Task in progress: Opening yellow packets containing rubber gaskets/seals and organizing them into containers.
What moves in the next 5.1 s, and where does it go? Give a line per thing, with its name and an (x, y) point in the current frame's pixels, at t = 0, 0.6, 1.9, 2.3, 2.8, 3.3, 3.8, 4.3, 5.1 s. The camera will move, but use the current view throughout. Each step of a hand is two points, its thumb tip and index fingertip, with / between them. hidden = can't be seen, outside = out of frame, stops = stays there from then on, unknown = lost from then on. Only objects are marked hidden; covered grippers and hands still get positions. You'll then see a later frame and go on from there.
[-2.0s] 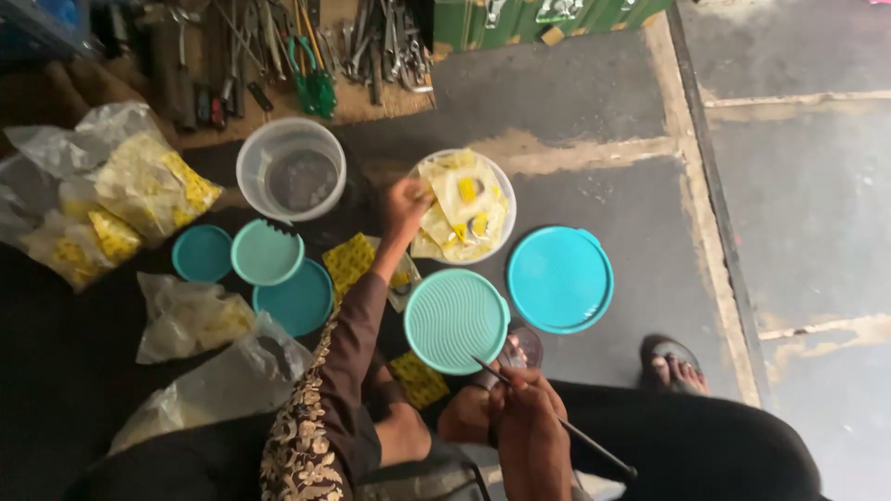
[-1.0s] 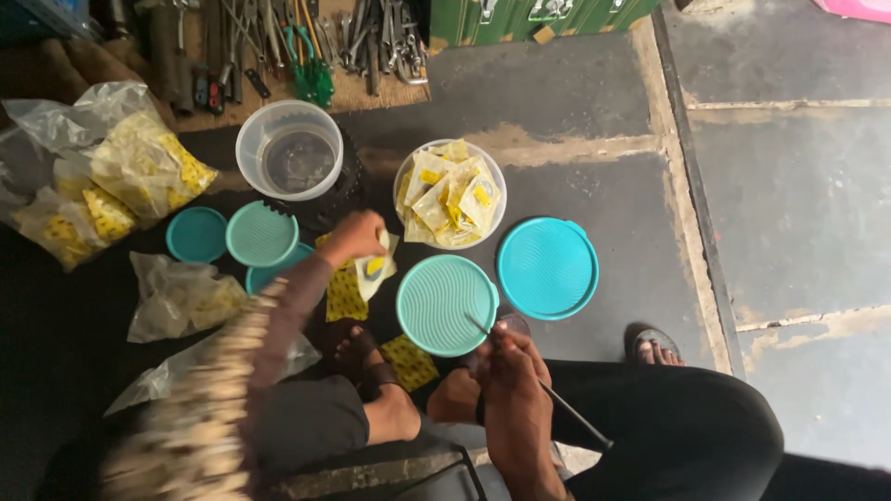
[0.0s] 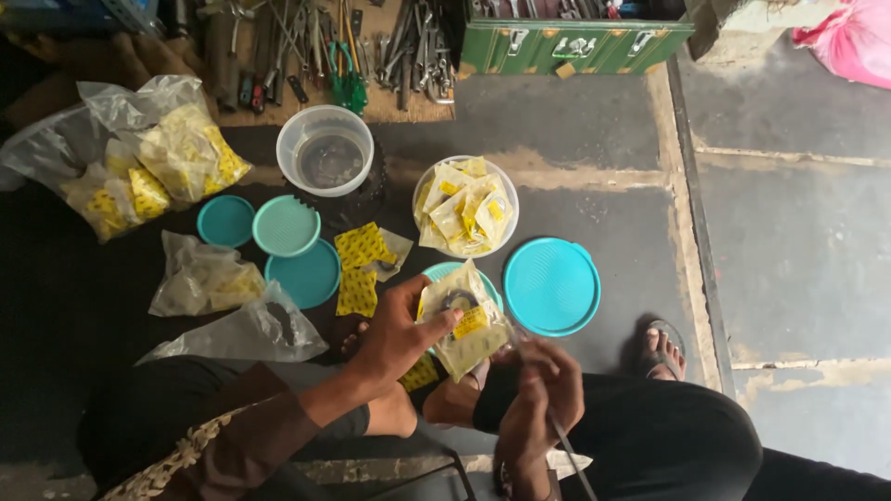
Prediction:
thin metal rod: (554, 424) (538, 409) (540, 412) (535, 414) (540, 416) (536, 398) (531, 381) (547, 386) (540, 398)
yellow seal packet: (462, 321) (467, 326) (462, 323) (454, 322) (467, 321) (482, 335) (481, 312) (463, 311) (464, 318)
left hand: (459, 313)/(461, 299) (463, 321)/(455, 306) (461, 328)/(450, 309) (454, 317)/(451, 309) (463, 324)/(446, 300) (472, 336)/(453, 326) (474, 322)/(463, 308) (465, 316)/(450, 308) (470, 323)/(454, 315)
right hand: (536, 363)/(530, 344) (507, 370)/(506, 362) (502, 367)/(501, 365) (500, 366)/(497, 362) (511, 368)/(506, 359) (542, 330)/(536, 319) (524, 366)/(518, 355) (516, 360)/(508, 357) (511, 362)/(505, 361)

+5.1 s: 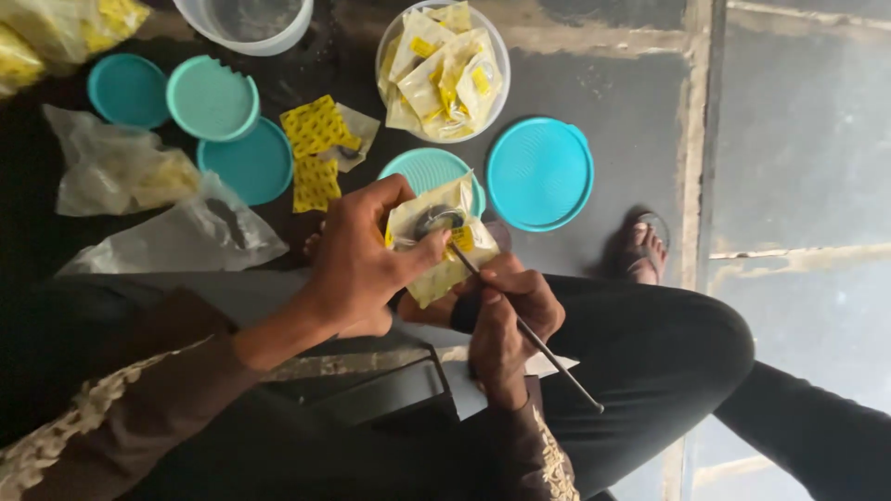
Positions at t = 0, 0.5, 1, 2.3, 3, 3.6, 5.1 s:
thin metal rod: (525, 327) (534, 319) (521, 328) (556, 310) (542, 305) (523, 291) (508, 316)
yellow seal packet: (440, 238) (443, 241) (444, 235) (417, 244) (413, 60) (413, 60) hidden
yellow seal packet: (316, 125) (316, 125) (316, 125) (316, 125) (291, 115) (294, 120) (421, 211)
left hand: (447, 238)/(426, 227) (444, 235)/(420, 224) (449, 238)/(417, 231) (424, 234)/(401, 220) (306, 164)/(301, 148) (308, 150)/(304, 134) (420, 243)/(420, 227)
right hand: (494, 285)/(486, 282) (504, 289)/(491, 280) (488, 288)/(485, 284) (535, 273)/(526, 265) (532, 270)/(522, 261) (515, 264)/(505, 256) (496, 288)/(487, 269)

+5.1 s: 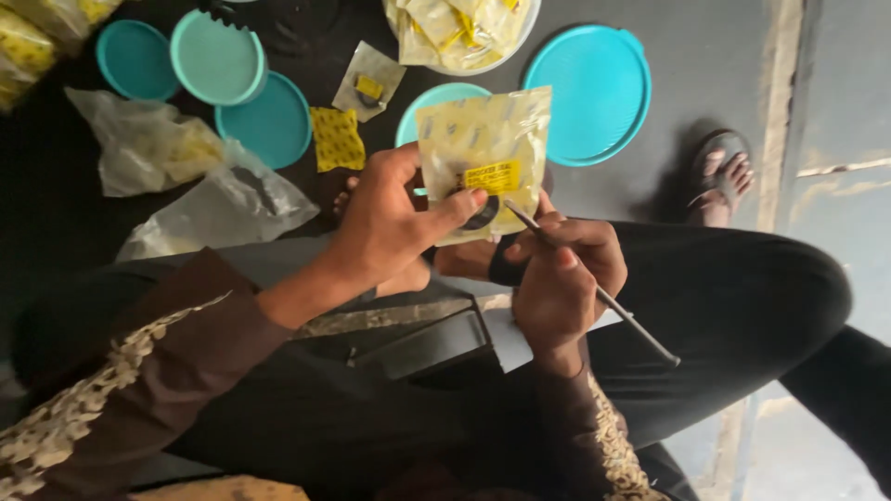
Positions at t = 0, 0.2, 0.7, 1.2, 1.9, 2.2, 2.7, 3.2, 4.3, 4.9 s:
thin metal rod: (592, 283) (582, 284) (576, 284) (566, 280) (557, 287) (551, 288) (554, 275) (554, 264) (568, 272) (547, 240)
yellow seal packet: (483, 164) (490, 162) (482, 144) (470, 148) (465, 156) (459, 163) (457, 165) (454, 175) (466, 176) (463, 185)
left hand: (482, 198)/(481, 177) (479, 198)/(482, 177) (473, 179)/(476, 161) (469, 175)/(473, 158) (467, 172)/(474, 155) (464, 177)/(473, 162) (463, 180)/(473, 168) (455, 183)/(473, 177) (464, 185)/(477, 176) (466, 188)/(479, 185)
right hand: (578, 250)/(565, 225) (553, 246)/(542, 227) (539, 231)/(524, 225) (536, 232)/(522, 221) (526, 237)/(517, 223) (522, 237)/(512, 222) (527, 238)/(516, 223) (529, 238)/(514, 225) (535, 238)/(515, 229) (542, 222)/(527, 223)

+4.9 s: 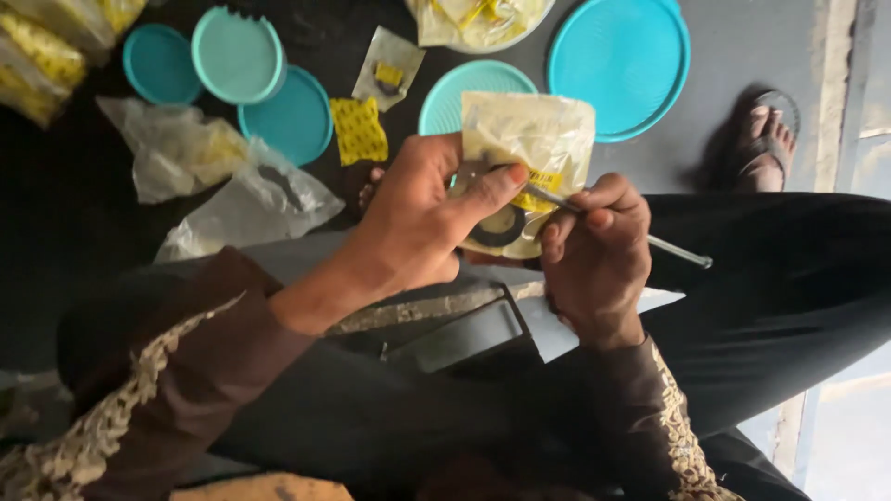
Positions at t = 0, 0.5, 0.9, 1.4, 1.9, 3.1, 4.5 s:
thin metal rod: (613, 225) (623, 275) (631, 282) (574, 219) hidden (639, 271) (603, 237)
yellow seal packet: (523, 174) (513, 142) (538, 137) (556, 151) (544, 142) (474, 77) outside
yellow seal packet: (358, 129) (358, 129) (358, 129) (358, 129) (358, 129) (358, 129) (506, 226)
left hand: (525, 177)/(536, 174) (507, 165)/(515, 147) (520, 159)/(529, 153) (526, 167)/(528, 157) (529, 155)/(521, 141) (460, 79)/(468, 64) (468, 223)/(508, 231)
right hand: (606, 207)/(588, 209) (590, 241)/(574, 227) (582, 227)/(572, 215) (566, 229)/(558, 218) (560, 219)/(564, 216) (611, 207)/(601, 190) (554, 210)/(558, 164)

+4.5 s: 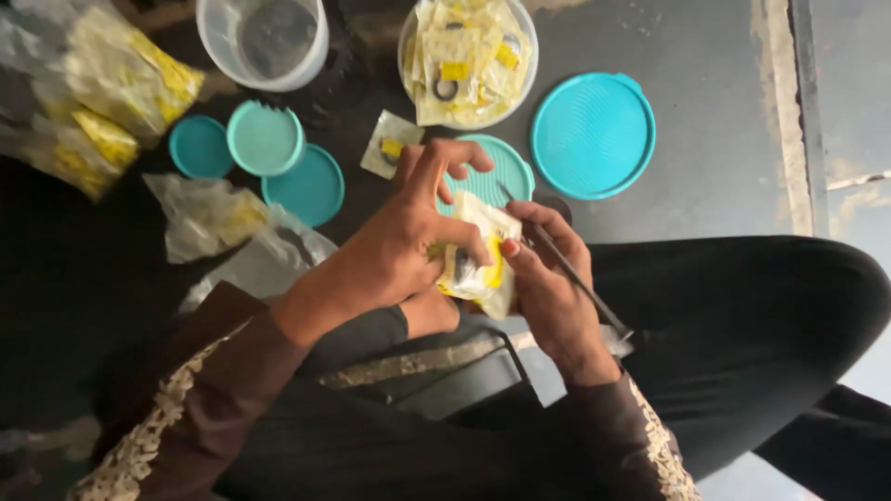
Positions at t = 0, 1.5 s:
thin metal rod: (564, 262) (573, 298)
yellow seal packet: (477, 253) (459, 191)
left hand: (447, 254)/(477, 256) (475, 235)/(474, 197)
right hand: (518, 240)/(522, 203) (553, 258)/(541, 243)

